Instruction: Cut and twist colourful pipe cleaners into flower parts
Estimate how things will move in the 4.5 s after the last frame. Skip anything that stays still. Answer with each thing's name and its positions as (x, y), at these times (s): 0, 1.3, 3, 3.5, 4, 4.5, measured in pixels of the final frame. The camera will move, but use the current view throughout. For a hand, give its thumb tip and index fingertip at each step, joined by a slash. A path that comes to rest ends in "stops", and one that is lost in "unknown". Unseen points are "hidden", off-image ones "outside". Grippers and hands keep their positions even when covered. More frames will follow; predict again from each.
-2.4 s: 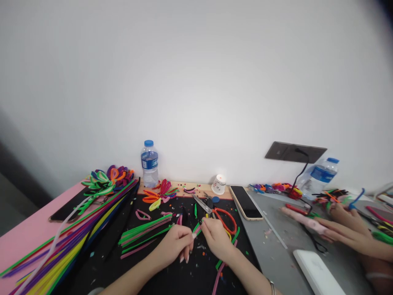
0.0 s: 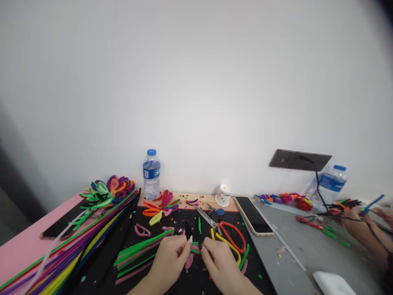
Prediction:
small green and pink twisted pipe cleaner piece: (195, 247) (198, 245) (194, 225) stops
green pipe cleaner: hidden hidden hidden hidden (180, 223) (180, 287)
pink pipe cleaner: hidden hidden hidden hidden (180, 227) (181, 290)
left hand: (191, 238)/(178, 254) (190, 242)/(180, 258) (163, 229)/(169, 231) (162, 224)/(167, 223) (172, 227)/(179, 221) (201, 261)/(200, 273)
right hand: (202, 246)/(210, 258) (204, 241)/(212, 254) (210, 233)/(208, 245) (210, 235)/(208, 247) (197, 260)/(186, 252) (202, 246)/(205, 260)

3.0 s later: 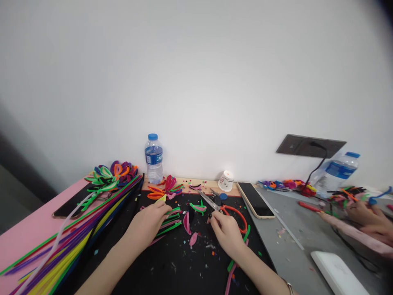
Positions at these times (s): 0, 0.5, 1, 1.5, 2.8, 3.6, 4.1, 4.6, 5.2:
green pipe cleaner: hidden hidden (184, 207) (185, 262) (186, 261) (186, 252) (186, 249) (186, 250) (192, 261)
pink pipe cleaner: hidden hidden (184, 210) (187, 265) (188, 263) (188, 255) (188, 252) (188, 252) (195, 263)
left hand: (168, 212)/(174, 213) (167, 207)/(171, 206) (177, 211)/(184, 205) (205, 241)/(205, 251) (199, 241)/(198, 242) (197, 232)/(196, 240) (196, 230)/(197, 240) (196, 231)/(198, 241) (203, 249)/(194, 267)
right hand: (214, 216)/(212, 227) (214, 217)/(212, 228) (202, 240)/(191, 233) (206, 228)/(209, 239) (203, 229)/(206, 235) (204, 228)/(199, 229) (203, 228)/(200, 232) (202, 229)/(202, 232) (204, 226)/(208, 231)

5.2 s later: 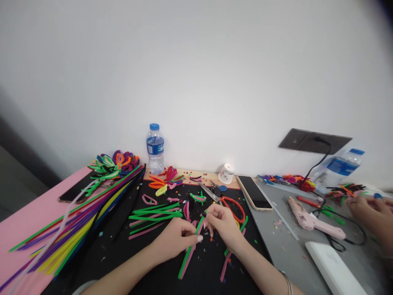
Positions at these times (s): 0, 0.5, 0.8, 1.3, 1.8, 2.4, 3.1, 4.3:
green pipe cleaner: (191, 245) (193, 243) (193, 235) (187, 217) (190, 221) (191, 227) (195, 233) (198, 218)
pink pipe cleaner: (193, 247) (195, 245) (196, 238) (210, 232) (207, 244) stops
left hand: (202, 235)/(192, 250) (202, 237)/(196, 251) (200, 228)/(192, 241) (192, 207)/(186, 217) (195, 214)/(190, 222) (193, 218)/(185, 233) (193, 229)/(190, 243) (193, 219)/(190, 230)
right hand: (204, 214)/(207, 219) (201, 221)/(204, 224) (204, 212)/(208, 220) (218, 203)/(216, 191) (199, 230)/(198, 227) (201, 218)/(202, 218) (199, 220)/(201, 220) (206, 211)/(208, 215)

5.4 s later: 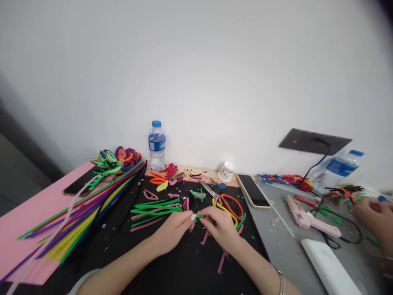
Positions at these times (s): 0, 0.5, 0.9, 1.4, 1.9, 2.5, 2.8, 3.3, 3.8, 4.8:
green pipe cleaner: (196, 217) (197, 218) (198, 220) (199, 220) (196, 219) (197, 223) (195, 217) (193, 213) (187, 214) (186, 216)
pink pipe cleaner: (205, 238) (205, 238) (205, 238) (205, 238) (205, 238) (205, 238) (205, 238) (205, 238) (210, 225) (197, 211)
left hand: (195, 214)/(190, 231) (195, 214)/(191, 231) (197, 215)/(192, 232) (197, 215)/(192, 233) (195, 213)/(192, 230) (196, 217)/(192, 236) (193, 210)/(197, 212) (194, 209)/(196, 207) (191, 203)/(194, 213) (190, 204)/(200, 205)
right hand: (201, 218)/(198, 217) (202, 220)/(199, 220) (206, 216)/(203, 220) (205, 211)/(206, 219) (204, 217)/(205, 224) (204, 218)/(204, 222) (205, 215)/(204, 221) (201, 221)/(202, 228) (211, 211)/(212, 212) (204, 217)/(196, 214)

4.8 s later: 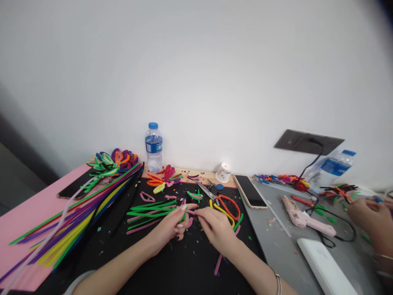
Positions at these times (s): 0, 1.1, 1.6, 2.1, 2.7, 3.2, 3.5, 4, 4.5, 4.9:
pink pipe cleaner: (193, 212) (194, 218) (189, 215) (189, 216) (189, 223) (192, 235) (195, 228) (197, 215) (196, 211) (197, 210)
left hand: (187, 205)/(197, 205) (194, 220)/(202, 210) (189, 212)/(197, 220) (187, 211)/(190, 223) (193, 219)/(198, 237) unknown
right hand: (200, 218)/(193, 215) (195, 223)/(192, 225) (195, 219)/(193, 226) (197, 216)/(197, 215) (195, 219)/(196, 223) (193, 222)/(193, 223) (199, 212)/(203, 218) (206, 205)/(208, 212) (208, 202)/(206, 211) (209, 202)/(209, 212)

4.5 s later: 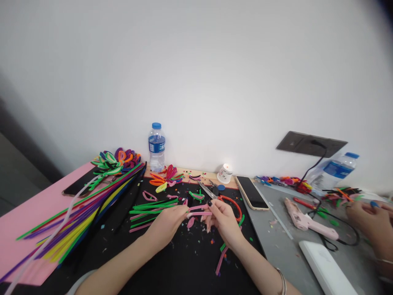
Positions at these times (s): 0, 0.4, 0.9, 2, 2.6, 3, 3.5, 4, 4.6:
pink pipe cleaner: (198, 211) (200, 210) (198, 206) (203, 229) (203, 230) (203, 236) (198, 230) (203, 227) (200, 219)
left hand: (189, 212)/(188, 222) (189, 207)/(186, 223) (188, 203)/(186, 217) (196, 217)/(187, 234) (198, 221)/(193, 234) (198, 226)/(190, 239) (197, 222)/(191, 236) (198, 220)/(195, 233) (195, 217)/(193, 231)
right hand: (209, 202)/(208, 211) (210, 202)/(211, 212) (211, 201)/(211, 211) (196, 229)/(199, 227) (195, 228)/(198, 233) (196, 235)/(198, 236) (194, 224)/(196, 234) (198, 216)/(198, 230) (201, 213)/(203, 221)

